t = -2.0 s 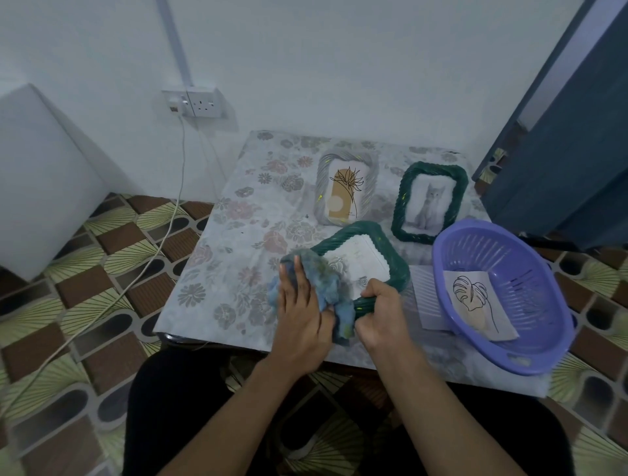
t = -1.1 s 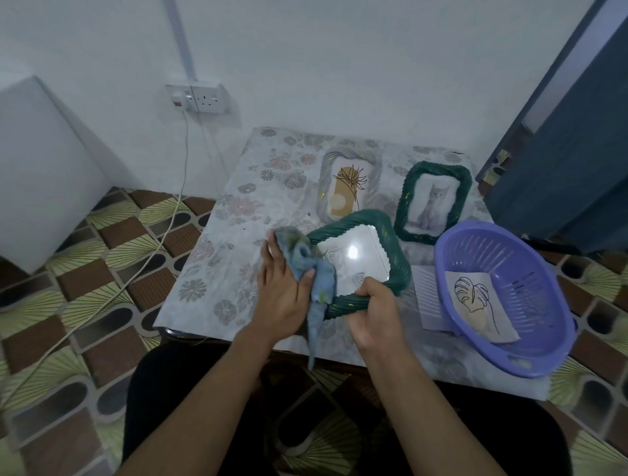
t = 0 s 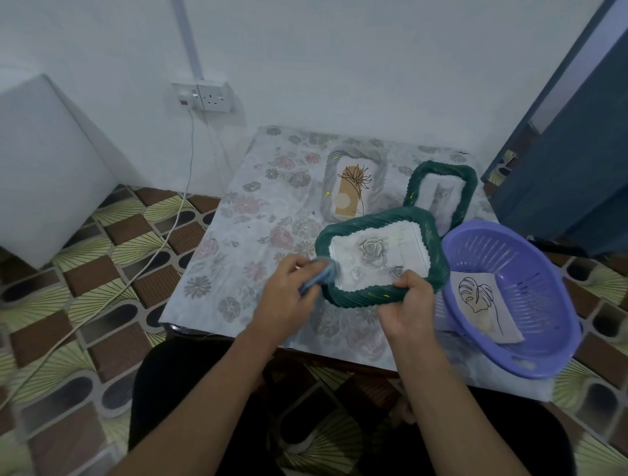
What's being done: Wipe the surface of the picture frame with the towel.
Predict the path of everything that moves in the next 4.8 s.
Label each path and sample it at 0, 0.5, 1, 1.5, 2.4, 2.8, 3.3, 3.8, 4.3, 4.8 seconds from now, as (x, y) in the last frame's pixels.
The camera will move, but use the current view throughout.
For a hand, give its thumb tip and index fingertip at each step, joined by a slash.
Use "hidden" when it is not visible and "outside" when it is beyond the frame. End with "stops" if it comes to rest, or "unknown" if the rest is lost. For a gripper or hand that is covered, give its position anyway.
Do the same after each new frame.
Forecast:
green picture frame with rose drawing: (381, 256) (372, 265) (373, 267) (379, 259) (342, 290) (339, 298) (338, 307) (339, 317) (342, 288) (363, 270)
blue-green towel: (314, 279) (310, 270) (305, 280) (313, 286) (294, 248) (319, 255) (316, 260) (308, 263) (289, 254) (299, 298)
left hand: (314, 277)/(325, 259) (307, 274)/(319, 264) (312, 285)/(322, 275) (316, 290)/(330, 276) (294, 214)/(286, 239) (319, 256)/(315, 252) (317, 263)/(320, 260) (318, 245)/(320, 270) (285, 242)/(303, 247) (292, 252)/(311, 260)
right hand: (386, 285)/(395, 261) (379, 293)/(384, 270) (384, 293)/(386, 275) (390, 283)/(392, 254) (363, 305)/(388, 295) (360, 303)/(379, 287) (362, 313)/(383, 297) (369, 321)/(358, 292) (389, 274)/(358, 267) (390, 275)/(377, 265)

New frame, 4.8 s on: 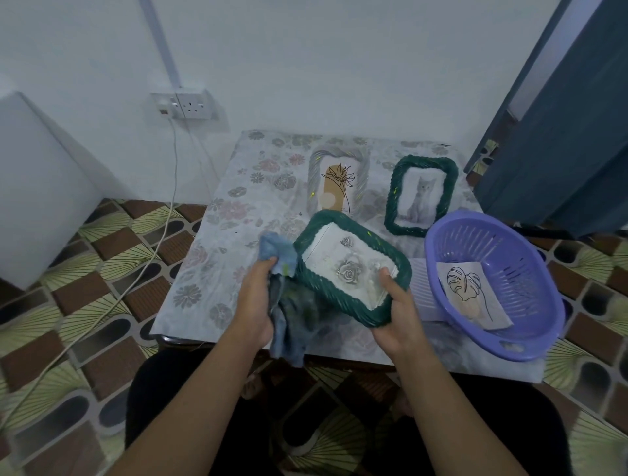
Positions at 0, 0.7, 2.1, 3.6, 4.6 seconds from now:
green picture frame with rose drawing: (350, 267) (343, 276) (342, 273) (334, 289) (323, 299)
blue-green towel: (289, 299) (294, 286) (278, 309) (278, 269) (257, 237)
left hand: (278, 254)/(298, 261) (286, 245)/(290, 271) (249, 260)/(274, 268) (277, 235)/(276, 267) (248, 249)/(260, 257)
right hand: (377, 270)/(364, 261) (367, 272)/(365, 256) (370, 270)/(366, 256) (362, 281)/(365, 267) (349, 283)/(349, 271)

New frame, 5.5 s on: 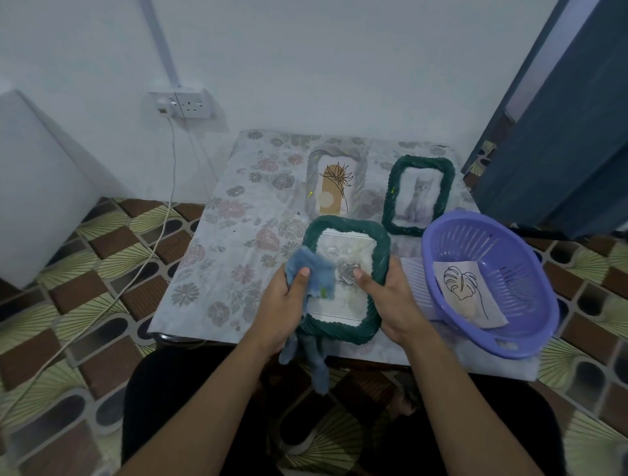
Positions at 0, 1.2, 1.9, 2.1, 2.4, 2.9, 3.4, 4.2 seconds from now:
green picture frame with rose drawing: (341, 279) (352, 276) (334, 290) (360, 277) (348, 283) (337, 282) (347, 278) (363, 259)
blue-green towel: (310, 290) (287, 310) (328, 251) (340, 289) (332, 277) (325, 259) (331, 291) (335, 288)
left hand: (305, 266)/(315, 268) (253, 263)/(285, 263) (314, 241)/(296, 207) (327, 285)/(328, 249) (322, 272)/(325, 237) (308, 251)/(308, 216) (321, 286)/(317, 245) (332, 301)/(328, 257)
right hand: (352, 271)/(358, 249) (360, 264)/(368, 246) (354, 305)/(344, 275) (375, 292)/(363, 260) (362, 300)/(345, 265) (353, 298)/(345, 271) (359, 297)/(349, 269) (363, 280)/(365, 257)

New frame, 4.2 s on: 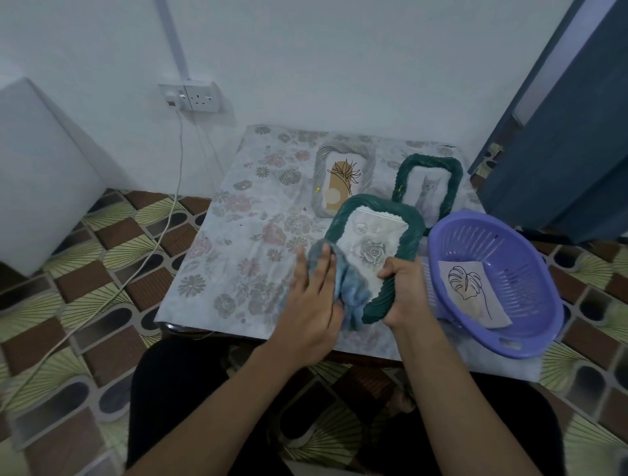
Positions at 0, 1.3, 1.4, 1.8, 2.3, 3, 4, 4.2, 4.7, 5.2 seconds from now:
green picture frame with rose drawing: (370, 255) (327, 290) (329, 293) (349, 291) (338, 279) (326, 298) (329, 302) (326, 300) (332, 264) (334, 260)
blue-green towel: (341, 283) (322, 217) (333, 230) (305, 259) (287, 268) (284, 276) (274, 277) (268, 285) (264, 289) (246, 282)
left hand: (339, 295)/(336, 252) (306, 199)/(312, 225) (324, 210)/(321, 232) (299, 223)/(299, 257) (268, 220)/(279, 225) (347, 245)/(352, 230) (336, 250)/(348, 235) (310, 241)/(325, 241) (251, 239)/(250, 235) (275, 290)/(274, 242)
right hand: (370, 276)/(372, 253) (352, 314)/(337, 283) (353, 315)/(341, 285) (373, 270)/(356, 246) (389, 239)/(366, 236) (358, 248)/(344, 264) (363, 253)/(344, 256) (363, 253)/(355, 247) (390, 223)/(384, 219) (388, 223)/(382, 223)

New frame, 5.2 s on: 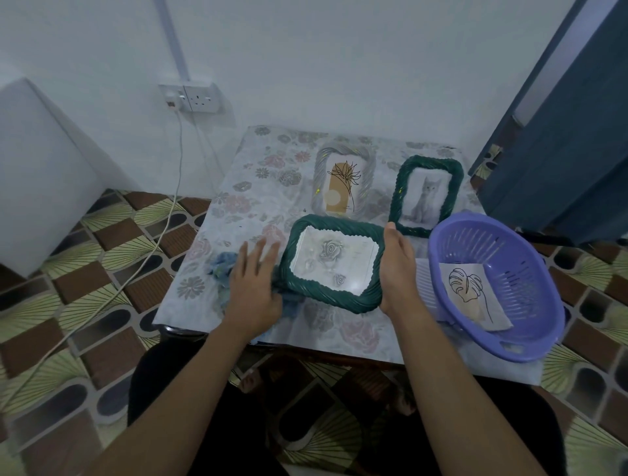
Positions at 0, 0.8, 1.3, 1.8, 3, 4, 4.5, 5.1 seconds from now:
green picture frame with rose drawing: (335, 262) (344, 248) (338, 272) (331, 288) (380, 259) (323, 265) (295, 223) (259, 184)
left hand: (275, 293)/(274, 244) (333, 265)/(326, 273) (325, 280)/(316, 272) (352, 297)/(323, 266) (359, 245)/(355, 240) (289, 254)/(304, 269) (249, 192)/(281, 201) (223, 161)/(248, 170)
right hand: (389, 225)/(383, 225) (389, 250)/(364, 251) (378, 263)/(367, 259) (368, 279)/(360, 278) (359, 273)/(337, 269) (352, 264)/(354, 241) (322, 228)/(336, 206) (262, 204)/(280, 174)

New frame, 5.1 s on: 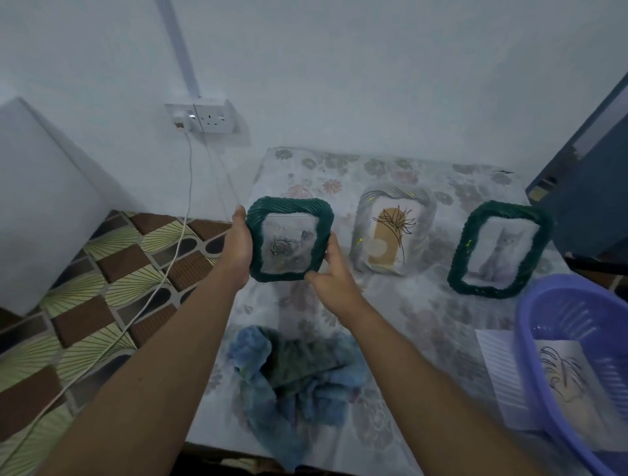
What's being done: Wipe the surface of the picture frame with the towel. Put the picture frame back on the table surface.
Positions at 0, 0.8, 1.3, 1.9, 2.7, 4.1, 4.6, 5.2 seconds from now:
green picture frame with rose drawing: (289, 238) (282, 218) stops
blue-green towel: (294, 383) (294, 383) (294, 383) (294, 383) (309, 391) (390, 411) (421, 422) (420, 376)
left hand: (243, 209)/(274, 220) (234, 184)/(268, 199) (230, 189)/(254, 207) (283, 271)/(284, 261) (250, 354)/(261, 340) (333, 296)/(328, 278) (322, 322)/(322, 312) (288, 327)/(290, 314)
right hand: (295, 270)/(315, 226) (288, 253)/(317, 210) (290, 252)/(318, 214) (308, 298)/(294, 271) (354, 342)/(354, 355) (429, 341)/(433, 341) (442, 376)/(454, 350) (538, 317)/(531, 321)

